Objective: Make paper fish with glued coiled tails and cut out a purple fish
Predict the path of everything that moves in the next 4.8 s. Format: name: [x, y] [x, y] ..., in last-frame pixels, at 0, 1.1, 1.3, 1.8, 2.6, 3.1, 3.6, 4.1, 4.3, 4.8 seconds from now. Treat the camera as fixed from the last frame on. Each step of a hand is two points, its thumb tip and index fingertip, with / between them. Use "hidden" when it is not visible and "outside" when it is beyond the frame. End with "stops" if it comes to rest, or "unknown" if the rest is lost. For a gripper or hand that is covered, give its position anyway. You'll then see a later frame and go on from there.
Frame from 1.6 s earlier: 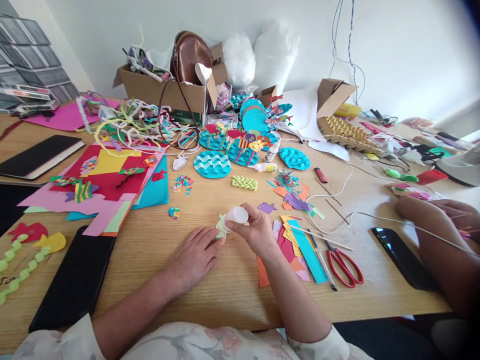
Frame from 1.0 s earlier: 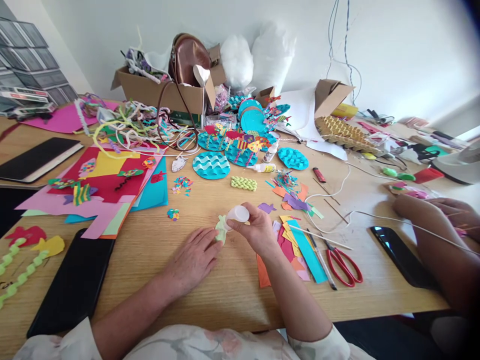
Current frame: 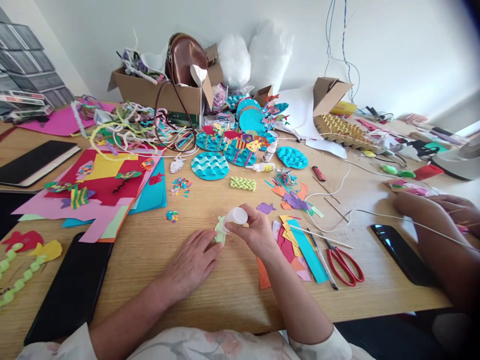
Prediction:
white glue bottle with yellow label: [236, 217] [237, 220] [237, 216] [255, 214] [275, 193] [268, 196] [272, 196] [278, 196] stops
lime green coiled paper strip: hidden hidden hidden hidden hidden hidden hidden hidden [240, 184] [233, 221]
left hand: [212, 257]/[223, 247] [213, 257]/[223, 248] [212, 257]/[222, 248] [211, 256]/[221, 248] [212, 256]/[221, 247] [213, 256]/[222, 246] [213, 254]/[222, 246] [209, 254]/[219, 244] [209, 254]/[219, 239] [228, 220]/[225, 226]
right hand: [226, 226]/[235, 225] [226, 226]/[236, 225] [226, 225]/[236, 224] [260, 210]/[260, 206] [285, 184]/[287, 188] [281, 190]/[280, 192] [248, 188]/[243, 188] [249, 178]/[246, 183] [251, 190]/[249, 197] [247, 229]/[243, 239]

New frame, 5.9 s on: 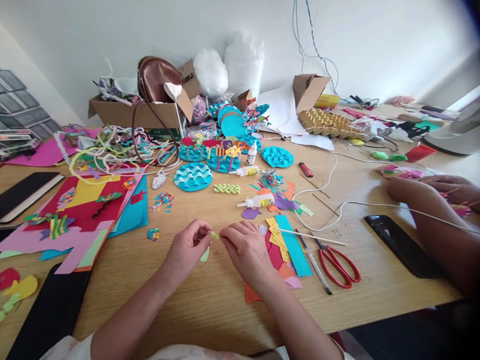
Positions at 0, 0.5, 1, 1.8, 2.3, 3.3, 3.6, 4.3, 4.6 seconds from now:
left hand: [214, 236]/[212, 237] [214, 236]/[212, 241] [214, 236]/[211, 241] [197, 240]/[201, 240] [194, 251]/[208, 247] [199, 255]/[211, 247] [200, 252]/[212, 246] [193, 250]/[210, 244] [198, 251]/[212, 244]
right hand: [219, 236]/[218, 240] [219, 237]/[218, 242] [220, 237]/[218, 240] [216, 241]/[214, 243] stops

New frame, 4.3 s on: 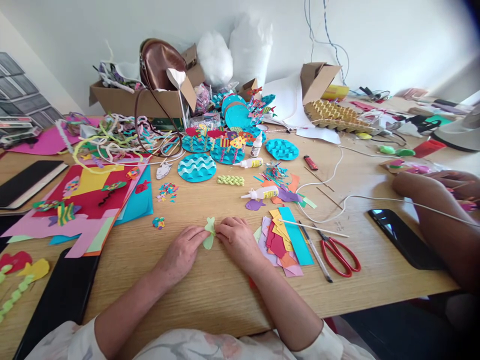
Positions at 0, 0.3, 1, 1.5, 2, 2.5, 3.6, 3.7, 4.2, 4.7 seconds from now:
left hand: [198, 239]/[214, 234] [203, 240]/[216, 234] [205, 240]/[217, 236] [200, 239]/[215, 234] [205, 242]/[216, 236] stops

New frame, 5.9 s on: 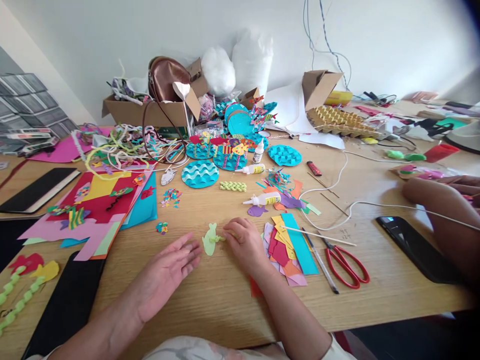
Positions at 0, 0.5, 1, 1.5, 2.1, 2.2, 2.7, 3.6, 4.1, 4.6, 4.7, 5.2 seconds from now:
left hand: [190, 250]/[193, 234] [186, 241]/[189, 225] [190, 237]/[193, 230] [190, 235]/[193, 228] [208, 232]/[212, 232] [209, 234]/[213, 235] [213, 239]/[212, 235] [212, 237]/[213, 232] [214, 237]/[213, 232] [211, 238]/[210, 233] stops
right hand: [225, 233]/[221, 232] [231, 228]/[225, 226] [219, 222]/[215, 224] [219, 225]/[214, 225] [219, 227]/[211, 226] [220, 227]/[212, 225] [221, 225]/[216, 223] [222, 239]/[219, 238] [223, 238]/[218, 240] [221, 238]/[218, 242] [222, 238]/[218, 242] [228, 242]/[222, 241]

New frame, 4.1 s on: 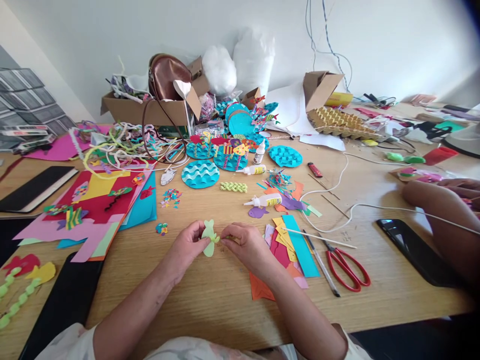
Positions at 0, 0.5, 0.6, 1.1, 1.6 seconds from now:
light green paper fish: [209, 238] [207, 241] [207, 240] [203, 242] [191, 251]
lime green coiled paper strip: [217, 239] [215, 240] [215, 240] [217, 241] [206, 251]
left hand: [215, 239]/[213, 234] [212, 241]/[211, 235] [212, 240]/[211, 235] [210, 242]/[209, 236] [197, 252]/[199, 243]
right hand: [223, 240]/[219, 242] [222, 240]/[219, 244] [222, 240]/[218, 244] [229, 244]/[222, 243] [220, 252]/[213, 257]

